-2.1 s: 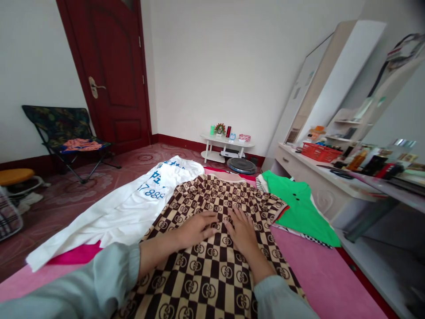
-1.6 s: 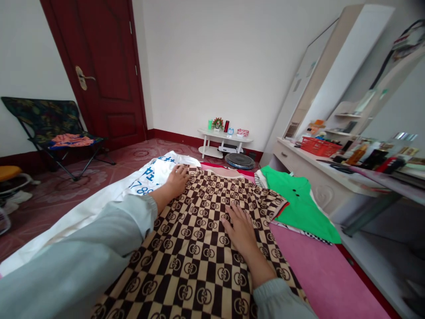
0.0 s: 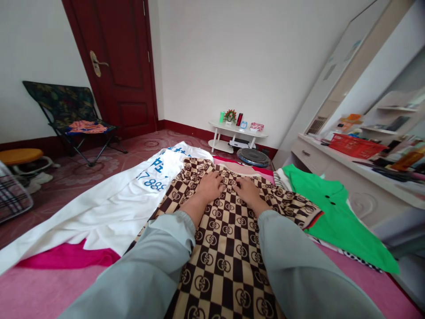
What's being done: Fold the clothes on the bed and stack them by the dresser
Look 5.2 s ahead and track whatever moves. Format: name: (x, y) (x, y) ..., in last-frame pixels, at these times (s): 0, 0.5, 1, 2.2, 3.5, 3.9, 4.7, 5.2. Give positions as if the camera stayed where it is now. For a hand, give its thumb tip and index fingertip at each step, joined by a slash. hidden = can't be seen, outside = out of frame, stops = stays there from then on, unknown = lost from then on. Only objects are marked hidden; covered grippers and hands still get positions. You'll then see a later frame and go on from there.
left hand: (224, 185)/(223, 179) (225, 187)/(221, 176) (225, 191)/(218, 180) (224, 264)/(224, 226) (235, 244)/(233, 220) (235, 243)/(230, 218) (227, 229)/(219, 204) (206, 208)/(211, 200)
right hand: (235, 184)/(236, 180) (246, 190)/(255, 184) (246, 197)/(251, 189) (251, 261)/(256, 233) (237, 247)/(236, 225) (238, 247)/(241, 224) (242, 244)/(249, 223) (222, 221)/(217, 205)

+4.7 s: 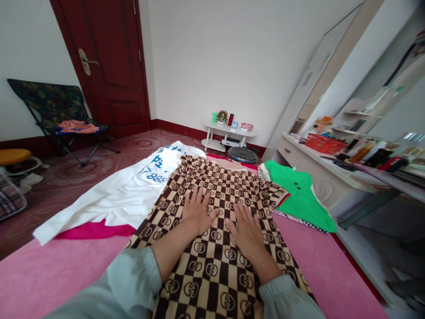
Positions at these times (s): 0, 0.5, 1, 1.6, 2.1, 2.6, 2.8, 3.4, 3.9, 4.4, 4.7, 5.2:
brown checkered and red shirt: (219, 229) (219, 229) (211, 225) (211, 223) (211, 224) (213, 224) (212, 225) (211, 230) (210, 231) (227, 221) stops
left hand: (218, 209)/(211, 192) (201, 193)/(206, 187) (187, 163)/(178, 158) (199, 179)/(200, 175) (196, 178)/(195, 173) (207, 167)/(207, 158) (207, 186)/(209, 180) (133, 247)/(128, 248) (149, 251)/(137, 253) (208, 272)/(212, 258) (227, 283)/(231, 269) (226, 201)/(225, 186)
right hand: (229, 219)/(235, 204) (214, 203)/(210, 192) (212, 202)/(210, 193) (212, 202)/(209, 193) (212, 202)/(209, 193) (212, 201)/(213, 189) (220, 195)/(223, 185) unknown

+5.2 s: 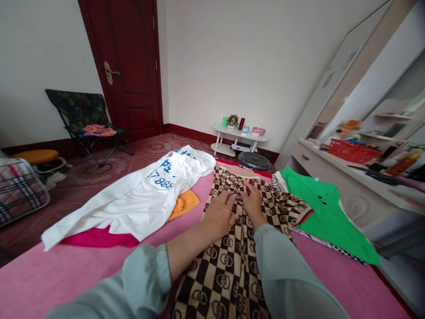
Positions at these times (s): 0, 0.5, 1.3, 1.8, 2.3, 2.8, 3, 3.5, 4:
brown checkered and red shirt: (239, 237) (238, 232) (237, 230) (232, 232) (243, 236) (250, 239) (250, 239) (250, 239) (243, 234)
left hand: (237, 215)/(236, 196) (235, 215)/(227, 199) (234, 214)/(227, 199) (233, 215)/(226, 199) (234, 214)/(227, 199) (234, 215)/(227, 199) (234, 215)/(228, 199) (228, 214)/(227, 201) (219, 192)/(220, 189)
right hand: (244, 191)/(244, 183) (233, 176)/(231, 170) (234, 175)/(232, 171) (218, 170)/(216, 173) unknown

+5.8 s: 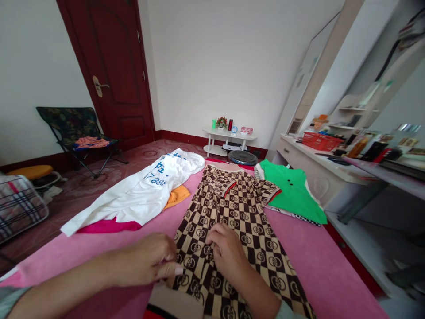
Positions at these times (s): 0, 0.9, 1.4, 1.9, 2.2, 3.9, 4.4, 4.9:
brown checkered and red shirt: (232, 222) (238, 219) (230, 220) (233, 219) (232, 219) (221, 220) (223, 215) (226, 216)
left hand: (183, 271)/(173, 284) (230, 206)/(232, 196) (229, 202)/(228, 191) (226, 198)/(227, 192) (222, 191)/(221, 181) (217, 182)/(217, 184) (218, 193)/(224, 183) (219, 193)/(213, 174)
right hand: (222, 248)/(207, 246) (221, 249)/(207, 245) (251, 211)/(247, 201) (271, 185)/(271, 189) (262, 161)/(262, 160) (232, 242)/(231, 244) (243, 180)/(240, 174) (236, 173)/(238, 169)

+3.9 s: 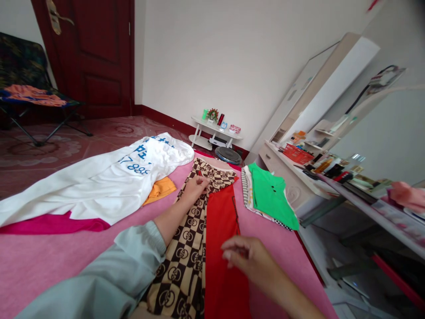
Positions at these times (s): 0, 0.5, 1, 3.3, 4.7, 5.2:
brown checkered and red shirt: (208, 222) (208, 215) (209, 214) (205, 230) (201, 222) (198, 220)
left hand: (209, 180)/(208, 182) (208, 192)/(216, 182) (209, 192)/(206, 170) (210, 278)/(213, 272) (200, 221)/(207, 210) (199, 206)/(202, 199)
right hand: (225, 252)/(221, 252) (232, 181)/(230, 174) (227, 172)/(228, 168) (204, 188)/(207, 182) (204, 220)/(210, 203) (205, 236)/(200, 232)

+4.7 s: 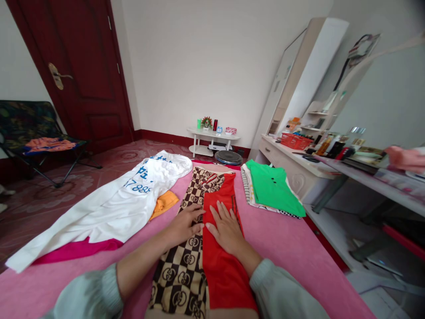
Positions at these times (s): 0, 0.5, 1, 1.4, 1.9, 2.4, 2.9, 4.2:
left hand: (203, 225)/(209, 213) (200, 211)/(203, 204) (208, 214)/(207, 206) (205, 212)/(206, 205) (204, 197)/(202, 186) (216, 183)/(212, 174) (195, 179)/(196, 175) (200, 179)/(202, 174)
right hand: (208, 224)/(211, 206) (208, 238)/(204, 235) (210, 283)/(216, 289) (203, 261)/(211, 266) (203, 251)/(201, 252) (201, 253)/(196, 251) stops

